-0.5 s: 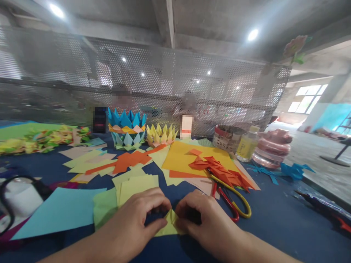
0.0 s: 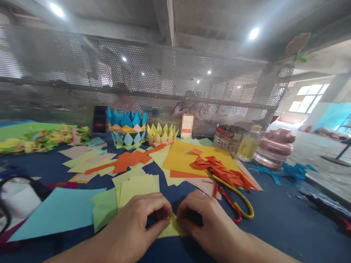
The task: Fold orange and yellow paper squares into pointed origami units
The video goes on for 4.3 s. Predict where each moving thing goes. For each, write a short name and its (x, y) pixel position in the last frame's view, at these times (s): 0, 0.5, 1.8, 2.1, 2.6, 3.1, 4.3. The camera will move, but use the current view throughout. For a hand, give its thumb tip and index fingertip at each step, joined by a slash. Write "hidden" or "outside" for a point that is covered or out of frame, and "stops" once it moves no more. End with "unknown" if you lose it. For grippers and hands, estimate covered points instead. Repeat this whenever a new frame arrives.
left hand: (167, 218)/(166, 223) (160, 220)/(162, 228) (155, 225)/(162, 240) (166, 232)/(171, 233) (165, 251)/(181, 237) (165, 245)/(177, 243) (169, 220)/(174, 207)
right hand: (185, 219)/(178, 224) (183, 219)/(178, 226) (190, 225)/(188, 243) (190, 228)/(188, 243) (188, 229)/(189, 245) (190, 229)/(189, 244) (176, 223)/(177, 217)

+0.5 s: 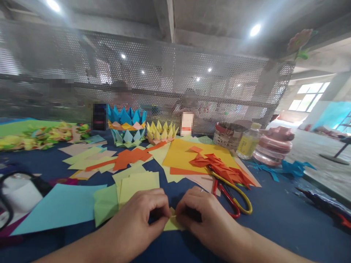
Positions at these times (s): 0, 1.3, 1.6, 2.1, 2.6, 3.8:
left hand: (160, 215)/(162, 222) (156, 220)/(162, 235) (166, 226)/(171, 228) (164, 244)/(180, 231) (165, 238)/(177, 237) (169, 215)/(174, 203)
right hand: (182, 215)/(177, 221) (189, 220)/(188, 237) (189, 223)/(187, 237) (187, 224)/(188, 239) (189, 224)/(189, 238) (176, 218)/(176, 213)

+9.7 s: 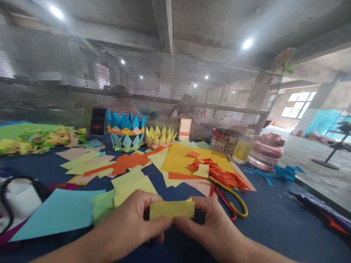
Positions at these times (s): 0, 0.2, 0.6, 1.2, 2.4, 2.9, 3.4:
pale yellow paper square: (172, 210) (172, 207) (173, 205) (174, 198) (172, 199) (170, 207) (166, 215)
left hand: (174, 219)/(165, 226) (174, 217)/(163, 226) (171, 215)/(156, 219) (164, 204)/(157, 212) unknown
right hand: (173, 217)/(178, 226) (173, 213)/(181, 224) (175, 211)/(176, 216) (173, 207)/(190, 213) (182, 199)/(194, 209) (182, 201)/(191, 209) (179, 208)/(188, 216)

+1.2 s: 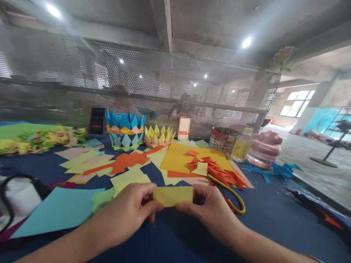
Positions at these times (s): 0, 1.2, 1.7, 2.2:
pale yellow paper square: (173, 196) (170, 196) (169, 204) (165, 212)
right hand: (172, 204)/(188, 210) (180, 196)/(192, 206) (181, 198)/(190, 206) (178, 205)/(186, 212)

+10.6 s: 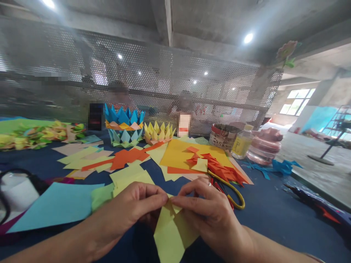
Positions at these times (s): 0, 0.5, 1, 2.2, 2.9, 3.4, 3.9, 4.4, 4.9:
pale yellow paper square: (173, 231) (172, 232) (171, 234) (169, 222) (163, 226) (159, 230) (170, 230) (164, 224) (164, 224)
right hand: (184, 200)/(166, 202) (185, 205)/(167, 207) (175, 200)/(178, 216) (177, 191)/(183, 210) (192, 203)/(171, 189) (173, 232)/(168, 238) (179, 249)/(180, 252) (171, 233)/(178, 240) (171, 233)/(179, 235)

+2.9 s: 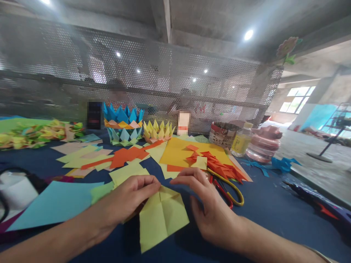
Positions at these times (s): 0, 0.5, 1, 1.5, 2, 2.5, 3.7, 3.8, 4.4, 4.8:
pale yellow paper square: (163, 224) (159, 227) (170, 227) (164, 221) (163, 221) (165, 222) (167, 224) stops
right hand: (192, 201)/(170, 186) (173, 229)/(168, 235) (179, 245)/(180, 249) (170, 230)/(178, 236) (170, 230)/(179, 232) (170, 231)/(180, 228) (192, 227)/(173, 222) stops

